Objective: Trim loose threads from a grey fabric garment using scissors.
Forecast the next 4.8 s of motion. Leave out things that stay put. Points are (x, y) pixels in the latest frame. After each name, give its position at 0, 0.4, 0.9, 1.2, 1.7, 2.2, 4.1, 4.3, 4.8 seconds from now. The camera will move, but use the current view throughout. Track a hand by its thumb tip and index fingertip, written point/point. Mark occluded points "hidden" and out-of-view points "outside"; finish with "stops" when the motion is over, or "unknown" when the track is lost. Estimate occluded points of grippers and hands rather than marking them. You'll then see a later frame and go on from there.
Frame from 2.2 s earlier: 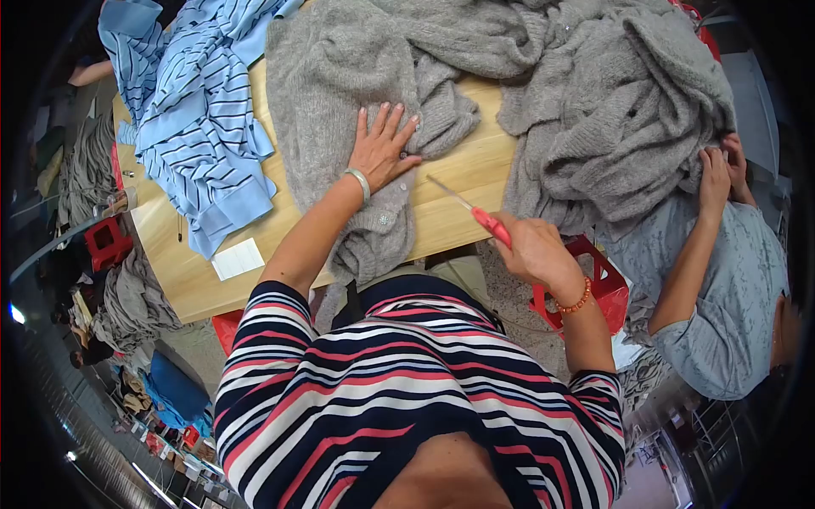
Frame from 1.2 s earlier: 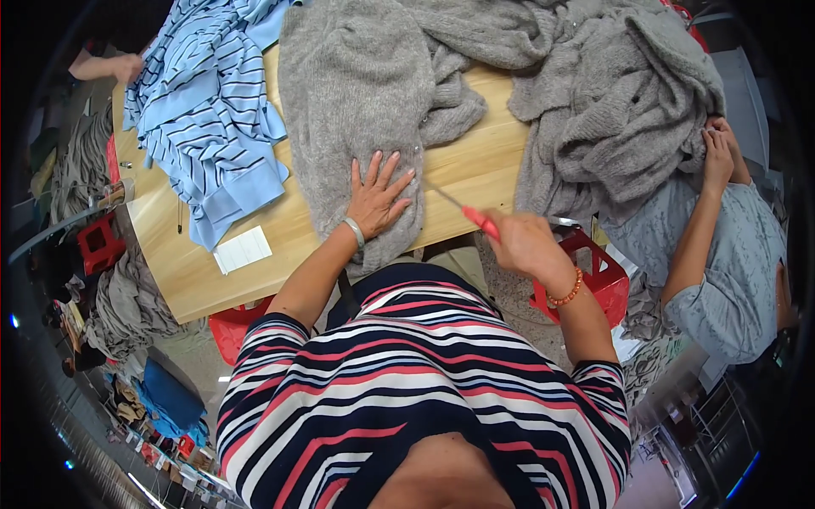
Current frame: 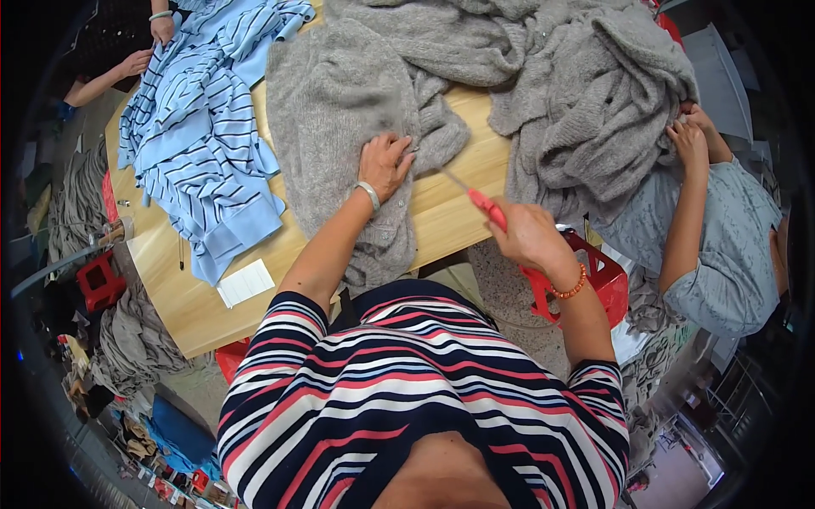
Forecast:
red-handled trimming tool: (479, 200) (484, 209) hidden hidden hidden (674, 159) (509, 158) (460, 178) (451, 184)
grey knit sweater: (350, 134) (354, 131) (375, 184) (450, 158) hidden (638, 22) stops
grey knit sweater: hidden outside outside outside outside outside (346, 81) (346, 81) (344, 92)
left hand: (410, 156)/(409, 140) (389, 227)/(359, 176) (342, 270)/(339, 246) (393, 247)/(385, 202) unknown
right hand: (490, 223)/(495, 209) (495, 228)/(498, 215) (439, 241)/(436, 225) (485, 164)/(477, 135) (716, 107)/(721, 101) (657, 156)/(660, 143) (500, 178)/(500, 150) (479, 203)/(467, 171) (471, 213)/(458, 183)

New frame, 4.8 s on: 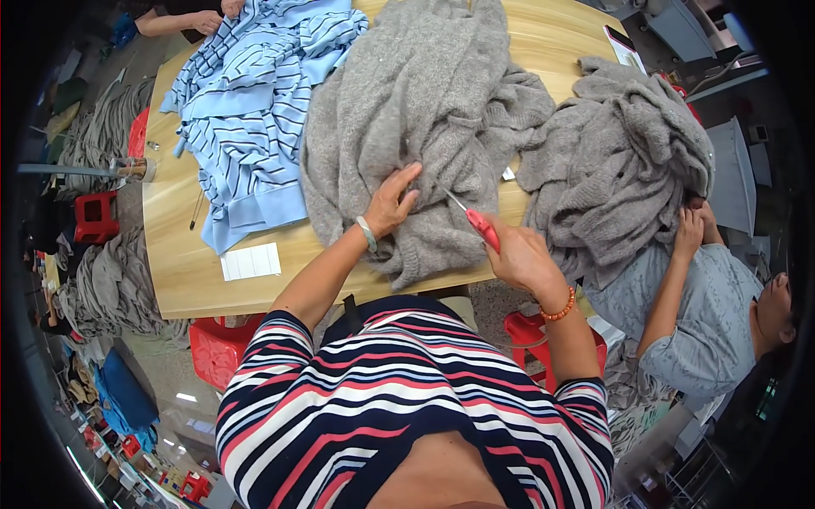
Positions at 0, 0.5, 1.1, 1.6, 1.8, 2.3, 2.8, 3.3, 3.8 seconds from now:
red-handled trimming tool: (475, 219) (470, 203) (506, 219) (515, 221) (518, 217) (524, 222) (523, 221) (533, 203) (506, 223)
grey knit sweater: (405, 115) (400, 111) (418, 101) (398, 112) (393, 103) (376, 59) (390, 44) (391, 100) (384, 110)
left hand: (414, 194)/(419, 163) (411, 170)/(405, 150) (345, 132)/(346, 127) (380, 204)/(366, 164) (394, 151)/(397, 138) (343, 131)/(334, 106) (370, 70)/(368, 69) (336, 220)/(340, 213) (430, 170)/(419, 145)
right hand: (487, 248)/(481, 220) (484, 225)/(478, 202) (511, 246)/(509, 219) (519, 243)/(520, 219) (524, 241)/(524, 215) (529, 244)/(528, 218) (527, 241)/(527, 215) (536, 226)/(535, 201) (514, 246)/(513, 221)

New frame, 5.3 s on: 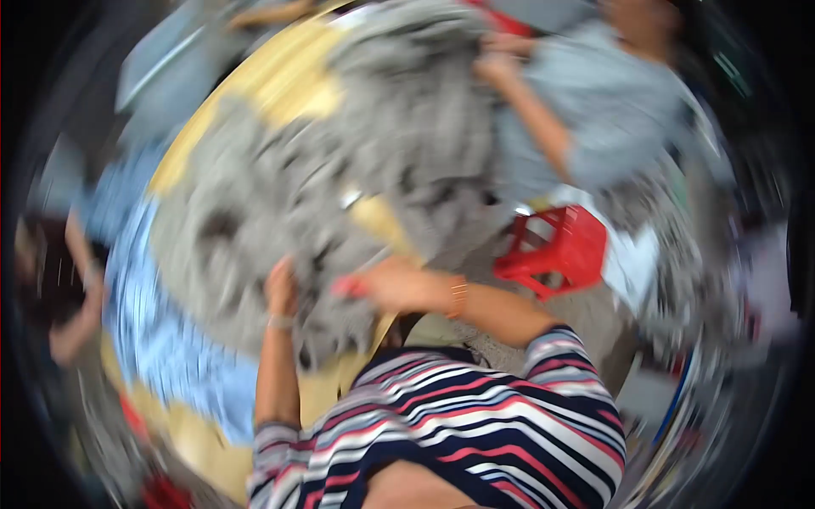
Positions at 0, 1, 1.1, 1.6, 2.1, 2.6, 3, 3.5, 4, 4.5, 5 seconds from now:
red-handled trimming tool: (349, 286) (353, 291) (335, 288) (409, 102) outside (382, 146) (387, 178) (366, 217) (344, 258) (323, 252) (345, 300)
grey knit sweater: (236, 210) (217, 231) (223, 216) (346, 77) (427, 78) stops
grey knit sweater: (249, 233) (249, 233) (249, 233) (249, 233) (249, 233) (235, 207) (230, 235) (215, 268) (224, 231) (228, 235) (227, 253)
left hand: (294, 262)/(298, 262) (215, 317)/(209, 315) (221, 309)/(213, 306) (318, 150)/(320, 116) (363, 188)/(355, 177) (284, 255)/(256, 232) (242, 322)/(231, 315) (301, 304)/(284, 298) (258, 270)/(259, 267) (276, 274)/(278, 275) (277, 279)/(274, 275)
right hand: (373, 296)/(355, 284) (377, 291)/(351, 281) (357, 289)/(332, 281) (375, 75)/(362, 39) outside (398, 162)/(380, 141) (404, 194)/(391, 177) (385, 226)/(366, 209) (369, 263)/(345, 251) (343, 261)/(326, 252) (367, 296)/(349, 290)

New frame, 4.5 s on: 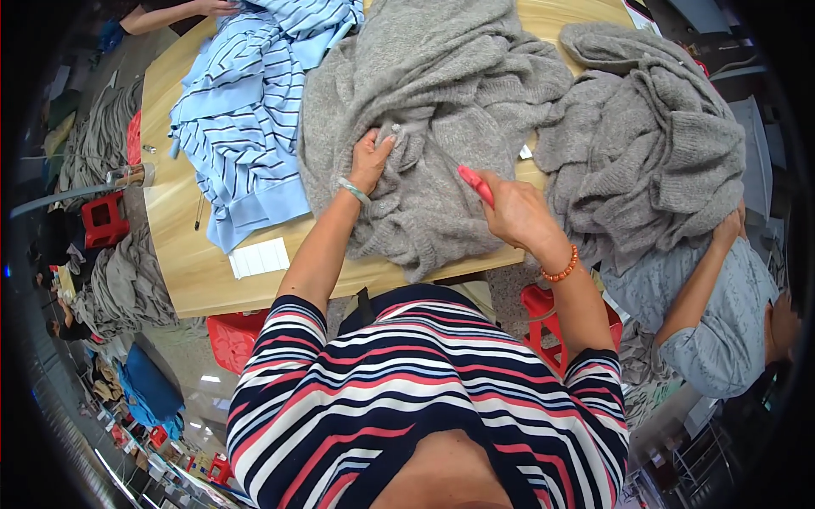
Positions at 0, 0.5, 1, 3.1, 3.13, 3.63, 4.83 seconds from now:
red-handled trimming tool: (471, 178) (446, 233) (441, 246) (553, 158) (552, 157) (492, 182) (446, 217)
grey knit sweater: (407, 76) (398, 90) (393, 112) (371, 77) (367, 81) (324, 103) (325, 108)
left hand: (392, 138)/(392, 139) (392, 144)/(390, 137) (371, 200)/(364, 183) (333, 184)/(336, 182) (342, 198)/(340, 198) (303, 176)/(306, 167) (379, 192)/(380, 200)
right hand: (482, 205)/(473, 179) (469, 252)/(457, 228) (466, 258)/(453, 235) (556, 182)/(557, 158) (552, 179)/(553, 154) (504, 205)/(490, 175) (473, 237)/(452, 214)

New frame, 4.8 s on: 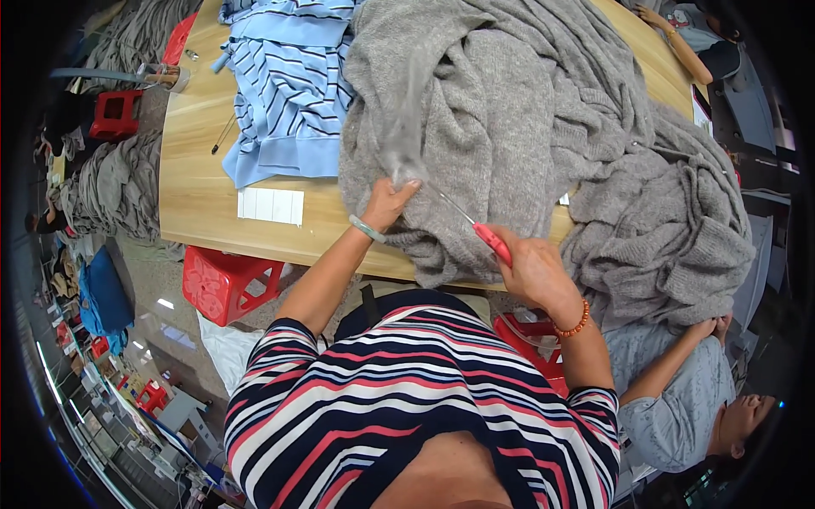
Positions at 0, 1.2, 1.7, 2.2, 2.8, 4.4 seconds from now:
red-handled trimming tool: (484, 233) (480, 209) (467, 244) (465, 261) (556, 267) (717, 288)
grey knit sweater: (405, 83) (409, 84) (409, 85) (403, 83) (450, 114) (685, 202)
left hand: (420, 183)/(416, 190) (401, 135)/(409, 136) (401, 144)/(406, 143) (392, 183)/(383, 169) (462, 227)/(465, 212) (525, 228)/(545, 210)
right hand: (502, 259)/(491, 232) (498, 237)/(490, 213) (492, 263)/(483, 240) (488, 282)/(480, 256) (549, 291)/(561, 262) (705, 288)/(701, 292)

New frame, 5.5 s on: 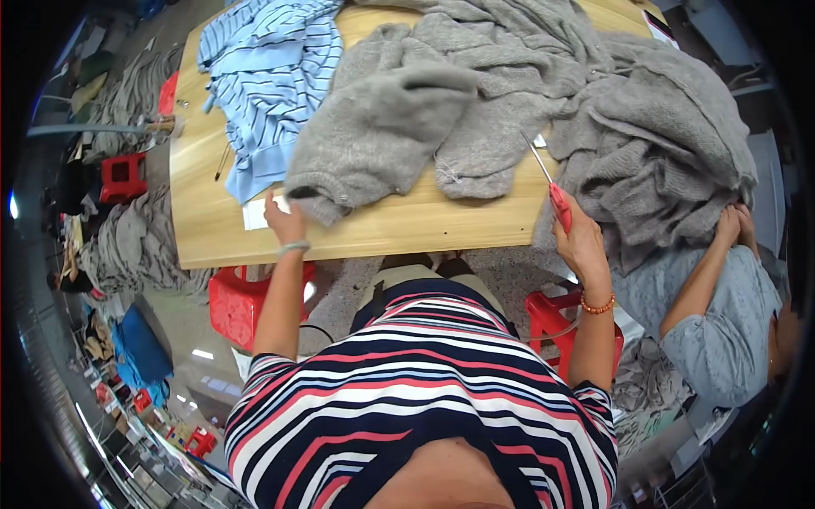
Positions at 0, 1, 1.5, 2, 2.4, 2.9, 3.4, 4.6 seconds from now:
red-handled trimming tool: (558, 196) (452, 202) (471, 215) (475, 226) (466, 233) (509, 164) (430, 192) (398, 189)
grey knit sweater: (388, 127) (389, 118) (413, 127) (421, 131) (417, 132) (414, 156) (402, 151) (392, 135)
left hand: (295, 199)/(277, 184) (402, 187)/(383, 156) (402, 183)/(398, 161) (393, 168)/(396, 161) (392, 171)/(398, 160) (419, 232)/(417, 239) (354, 202)/(334, 193) (388, 198)/(370, 175)
right hand: (563, 221)/(562, 190) (471, 222)/(461, 198) (489, 238)/(479, 215) (491, 246)/(482, 218) (487, 246)/(475, 222) (515, 189)/(508, 157) (450, 205)/(432, 182) (418, 200)/(410, 185)

